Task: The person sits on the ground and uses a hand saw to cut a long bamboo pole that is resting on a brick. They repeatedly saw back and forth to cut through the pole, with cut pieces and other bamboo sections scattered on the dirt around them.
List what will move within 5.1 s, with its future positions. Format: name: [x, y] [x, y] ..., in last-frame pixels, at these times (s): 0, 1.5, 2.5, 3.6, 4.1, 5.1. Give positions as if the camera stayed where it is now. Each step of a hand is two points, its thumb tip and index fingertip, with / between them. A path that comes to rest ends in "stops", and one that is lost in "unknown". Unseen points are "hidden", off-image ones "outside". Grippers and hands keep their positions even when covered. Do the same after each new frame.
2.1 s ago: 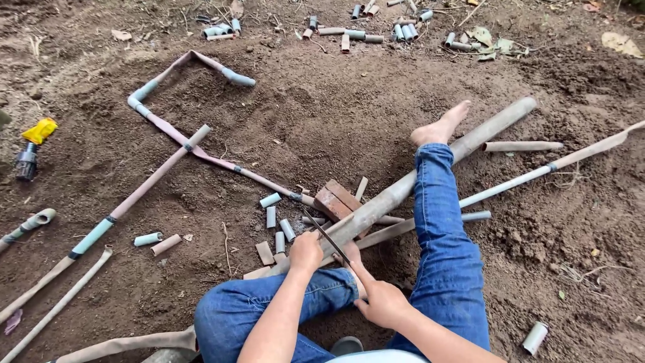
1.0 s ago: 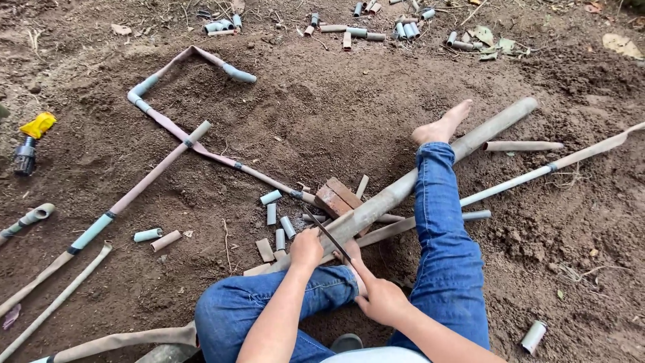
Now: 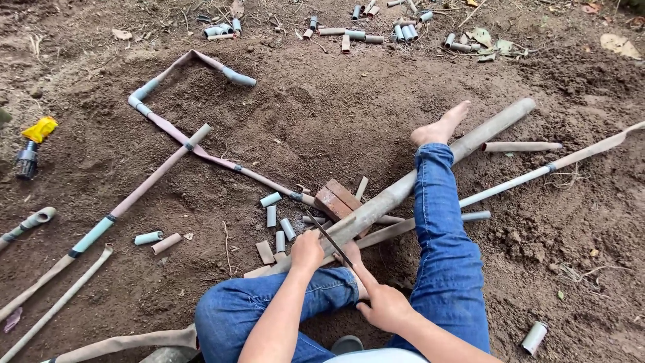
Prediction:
left hand: [316, 241]/[317, 239] [317, 242]/[316, 236] [318, 245]/[318, 240] [317, 243]/[317, 238] [317, 245]/[315, 238] [311, 254]/[304, 252]
right hand: [362, 306]/[357, 261] [359, 299]/[354, 257] [358, 303]/[354, 260] [360, 302]/[355, 259] [351, 294]/[346, 254] [348, 299]/[338, 259]

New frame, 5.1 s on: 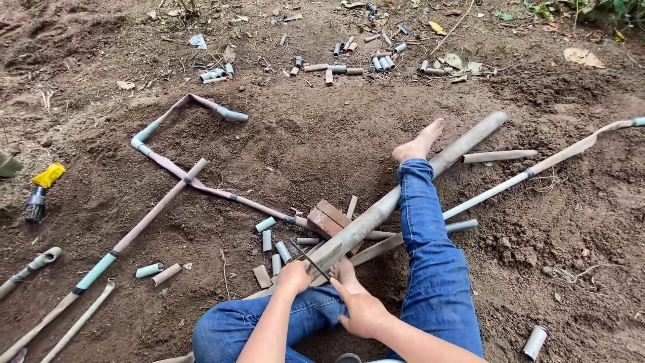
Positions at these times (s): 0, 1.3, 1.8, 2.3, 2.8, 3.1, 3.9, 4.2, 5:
right hand: [346, 320]/[333, 280] [347, 325]/[335, 284] [351, 329]/[338, 286] [350, 322]/[336, 281] [349, 321]/[337, 279] [350, 321]/[338, 280] [341, 316]/[332, 274] [356, 329]/[343, 285] [345, 317]/[333, 276]

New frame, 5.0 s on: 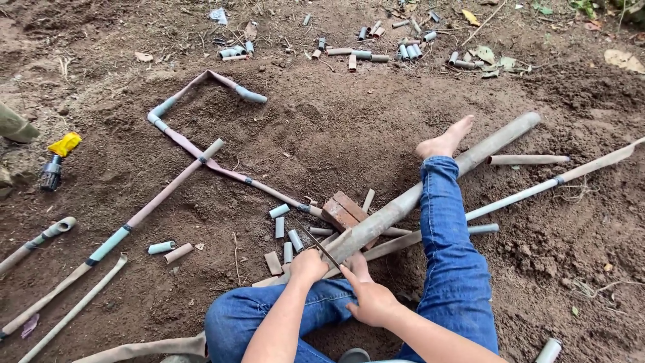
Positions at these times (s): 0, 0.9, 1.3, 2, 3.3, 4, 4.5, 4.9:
left hand: [324, 265]/[317, 265] [322, 265]/[317, 265] [322, 265]/[317, 265] [323, 245]/[324, 264] [314, 246]/[315, 261] stops
right hand: [354, 308]/[344, 266] [354, 308]/[345, 267] [360, 314]/[350, 271] [360, 312]/[353, 268] [360, 320]/[352, 275] [349, 304]/[344, 262] [347, 304]/[343, 263] [353, 312]/[345, 268]

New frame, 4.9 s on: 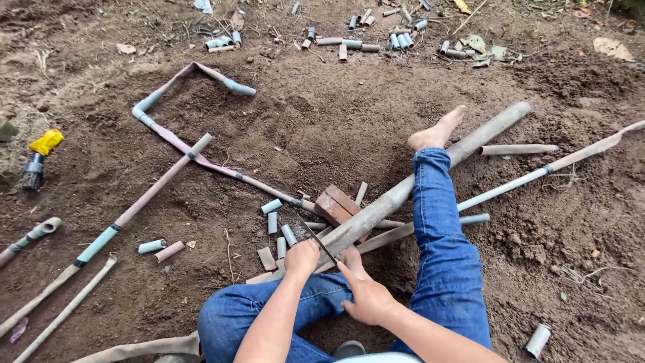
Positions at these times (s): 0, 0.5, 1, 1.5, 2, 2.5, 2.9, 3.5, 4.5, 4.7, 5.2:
right hand: [348, 306]/[341, 262] [348, 304]/[342, 261] [347, 303]/[341, 260] [350, 306]/[344, 263] [348, 304]/[342, 261] [351, 307]/[343, 264] [346, 301]/[340, 259] [352, 307]/[345, 265] [352, 310]/[343, 267] [345, 301]/[338, 260] [332, 299]/[330, 255]

